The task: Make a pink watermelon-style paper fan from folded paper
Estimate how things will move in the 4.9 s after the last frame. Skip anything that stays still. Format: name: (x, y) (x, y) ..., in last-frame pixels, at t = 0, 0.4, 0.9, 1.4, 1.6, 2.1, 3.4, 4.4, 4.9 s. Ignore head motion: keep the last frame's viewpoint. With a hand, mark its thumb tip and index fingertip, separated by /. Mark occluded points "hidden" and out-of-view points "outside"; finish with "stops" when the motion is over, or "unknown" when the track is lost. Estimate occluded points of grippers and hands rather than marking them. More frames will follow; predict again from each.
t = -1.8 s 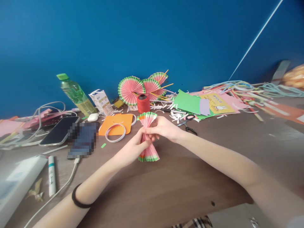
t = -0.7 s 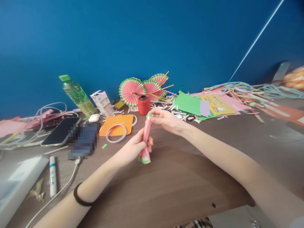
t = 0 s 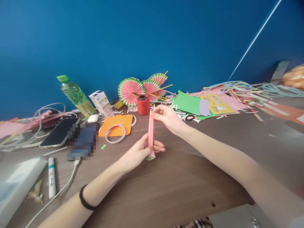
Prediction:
pink pleated paper with green edges: (151, 135) (154, 128) (155, 132) (154, 133) (155, 132) (156, 138) (153, 141) (148, 133) (150, 127)
left hand: (157, 148)/(157, 136) (158, 147)/(160, 138) (159, 149)/(163, 142) (160, 149)/(155, 134) (164, 150)/(159, 138) (157, 140)/(160, 137) (155, 145)/(160, 150) (156, 140)/(161, 145) (158, 145)/(159, 140)
right hand: (150, 114)/(154, 114) (156, 108)/(159, 109) (152, 119)/(156, 120) (151, 114)/(155, 116) (152, 111)/(154, 114) (151, 113)/(149, 118) (146, 120)/(150, 131) (143, 126)/(138, 137) (145, 123)/(141, 133)

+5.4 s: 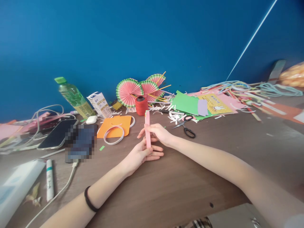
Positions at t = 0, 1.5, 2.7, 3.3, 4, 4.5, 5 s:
pink pleated paper with green edges: (148, 130) (151, 133) (155, 131) (156, 134) stops
left hand: (156, 148)/(156, 141) (157, 151)/(159, 144) (131, 132)/(133, 132) (123, 129)/(123, 126) (121, 130)/(123, 127) stops
right hand: (143, 125)/(141, 135) (151, 116)/(147, 119) (155, 111)/(154, 118) (154, 119)/(154, 117) (142, 116)/(142, 117) (145, 114)/(145, 116) (144, 108)/(146, 110)

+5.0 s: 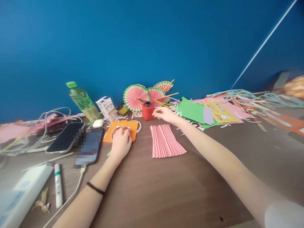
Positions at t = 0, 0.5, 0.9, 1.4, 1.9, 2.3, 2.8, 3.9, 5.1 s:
black-handled scissors: (197, 135) (197, 135) (197, 135) (197, 135) (197, 135) (197, 135) (197, 135) (198, 130) (193, 116)
length of thin red thread: (152, 114) (155, 106) (156, 109) (155, 116) (159, 111) (155, 119) (152, 135) (147, 126) (146, 126)
left hand: (128, 136)/(131, 132) (128, 136)/(131, 132) (129, 134)/(132, 130) (156, 120)/(161, 123) (136, 135)/(138, 139) (141, 121)/(144, 120) (151, 129)/(151, 128) (145, 129)/(148, 125) (144, 130)/(147, 125)
right hand: (153, 114)/(154, 116) (156, 106)/(159, 106) (159, 110)/(159, 108) (156, 112)/(156, 108) (161, 110)/(162, 106) (158, 121)/(157, 118) (164, 140)/(158, 141) (205, 120)/(199, 121) (195, 111)/(190, 118)

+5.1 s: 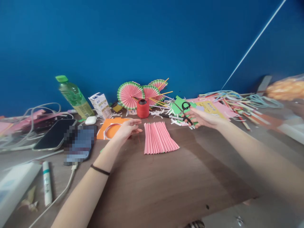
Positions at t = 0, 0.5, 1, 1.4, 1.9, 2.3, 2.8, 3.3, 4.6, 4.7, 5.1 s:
black-handled scissors: (186, 114) (191, 119) (192, 119) (196, 127) (172, 122) (153, 124) (150, 123) (150, 124) (174, 117) (176, 116) (180, 124)
left hand: (138, 127)/(141, 122) (139, 127)/(142, 122) (138, 127)/(141, 122) (138, 127)/(142, 122) (139, 128)/(141, 120) (139, 128)/(141, 121) (138, 128)/(139, 123) (138, 127)/(139, 125) (132, 123)/(131, 113) (125, 121)/(124, 111) (120, 111)/(121, 106)
right hand: (188, 110)/(183, 117) (191, 119)/(186, 117) (190, 116)/(192, 124) (192, 124)/(195, 129) (170, 122)/(170, 127) (153, 124)/(152, 128) (151, 122)/(147, 126) (150, 124)/(146, 128) (174, 117)/(170, 116) (178, 117)/(174, 115) (179, 119)/(178, 117)

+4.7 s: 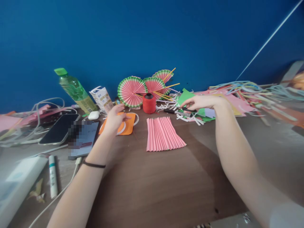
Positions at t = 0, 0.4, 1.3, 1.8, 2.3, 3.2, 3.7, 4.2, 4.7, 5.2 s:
pink pleated paper with green edges: (162, 134) (162, 134) (162, 134) (162, 134) (159, 136) (156, 135) (156, 136) (154, 134) (149, 124) (158, 129)
black-handled scissors: (183, 111) (188, 120) stops
length of thin red thread: hidden hidden (149, 113) (156, 118) hidden hidden hidden hidden hidden (161, 111)
left hand: (127, 115)/(126, 105) (120, 105)/(122, 99) (134, 108)/(134, 104) (138, 120)/(138, 119) (154, 129)/(147, 136) (149, 133)/(147, 133) (152, 134)/(153, 134) (154, 131)/(152, 132) (148, 123)/(147, 122) (156, 131)/(157, 132)
right hand: (185, 112)/(180, 110) (186, 113)/(184, 112) (165, 115)/(166, 115) (175, 121)/(178, 123) (163, 121)/(166, 124) (163, 124)/(163, 125) (154, 124)/(156, 129) (151, 121)/(154, 123) (154, 114)/(155, 117) (167, 95)/(165, 100)

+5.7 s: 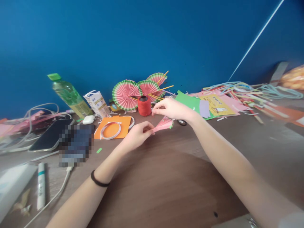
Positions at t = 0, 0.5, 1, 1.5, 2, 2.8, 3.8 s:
pink pleated paper with green edges: (154, 129) (146, 126) (145, 126) (141, 125) (138, 122) (142, 132) (132, 114)
length of thin red thread: (153, 120) (156, 113) (150, 118) (149, 115) (147, 117) hidden (141, 124)
left hand: (152, 131)/(154, 132) (145, 128)/(145, 129) (140, 127)/(144, 128) (138, 127)/(141, 127) (140, 122)/(139, 123) (141, 132)/(141, 132) (132, 116)/(132, 116)
right hand: (155, 112)/(155, 117) (165, 106)/(165, 110) (157, 114)/(158, 116) (156, 111)/(156, 115) (155, 118)/(156, 122) (160, 129)/(161, 132) (149, 129)/(148, 134)

